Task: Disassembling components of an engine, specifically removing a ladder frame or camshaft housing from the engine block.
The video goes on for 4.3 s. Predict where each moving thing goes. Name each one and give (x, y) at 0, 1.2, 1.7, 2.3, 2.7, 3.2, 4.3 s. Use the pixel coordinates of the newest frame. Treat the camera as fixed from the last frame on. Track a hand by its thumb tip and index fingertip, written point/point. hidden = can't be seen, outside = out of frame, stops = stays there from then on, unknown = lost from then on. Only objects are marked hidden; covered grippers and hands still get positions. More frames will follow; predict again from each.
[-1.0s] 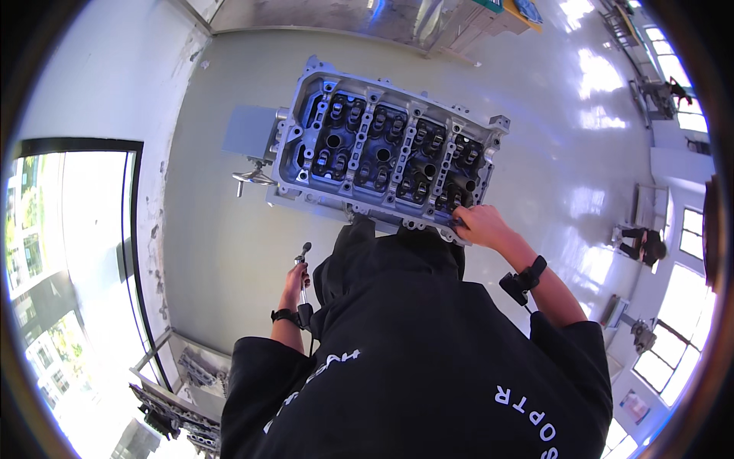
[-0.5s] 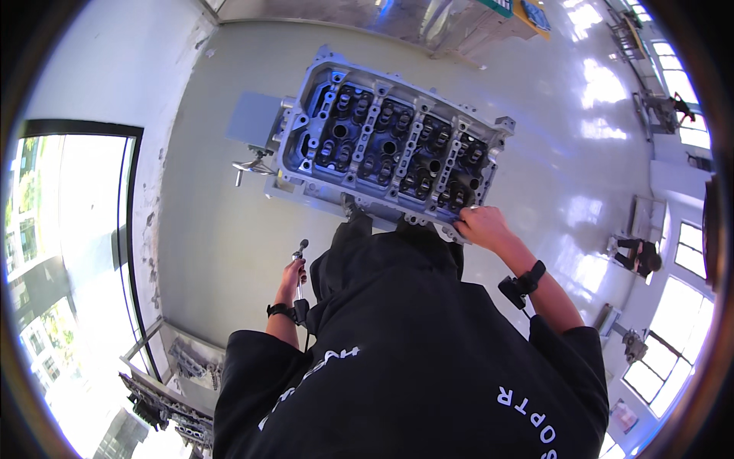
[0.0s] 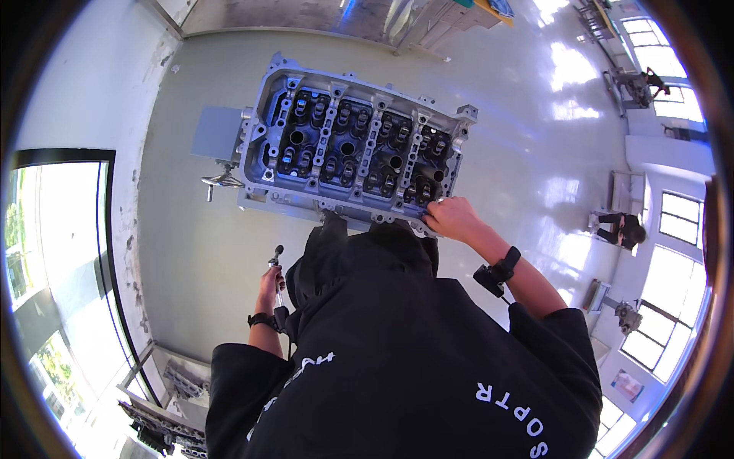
chrome ratchet wrench: (278, 277) (276, 276) (278, 282) (277, 278) (279, 284) (277, 266) (262, 239)
left hand: (279, 263)/(279, 269) (278, 258)/(279, 271) (275, 260)/(280, 267) (274, 257)/(282, 260) (279, 258)/(288, 261) (270, 236)/(279, 241) (252, 177)/(247, 183)
right hand: (429, 215)/(436, 208) (432, 215)/(435, 208) (428, 214)/(432, 206) (427, 216)/(433, 207) (431, 218)/(435, 210) (432, 215)/(430, 206) (455, 100)/(449, 108)

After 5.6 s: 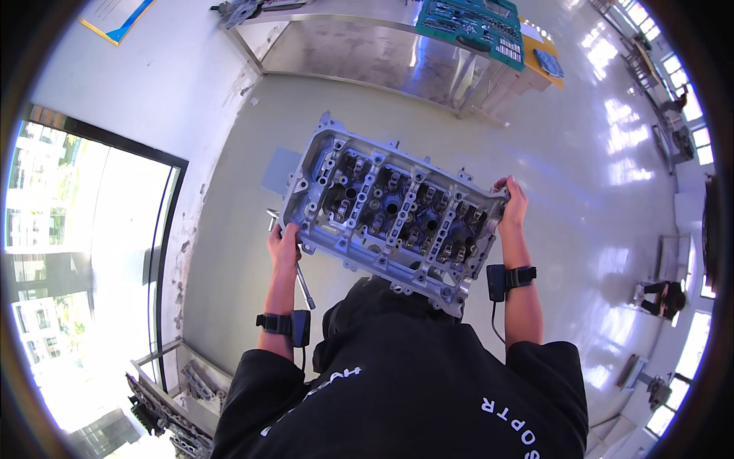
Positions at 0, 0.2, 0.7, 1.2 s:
silver camshaft housing ladder frame: (392, 216) (392, 219) (392, 234) (385, 251)
chrome ratchet wrench: (299, 275) (297, 275) (285, 276) (277, 273)
right hand: (511, 174)/(499, 181) (518, 181)/(506, 188) (531, 207)/(518, 212) (511, 246)/(498, 249)

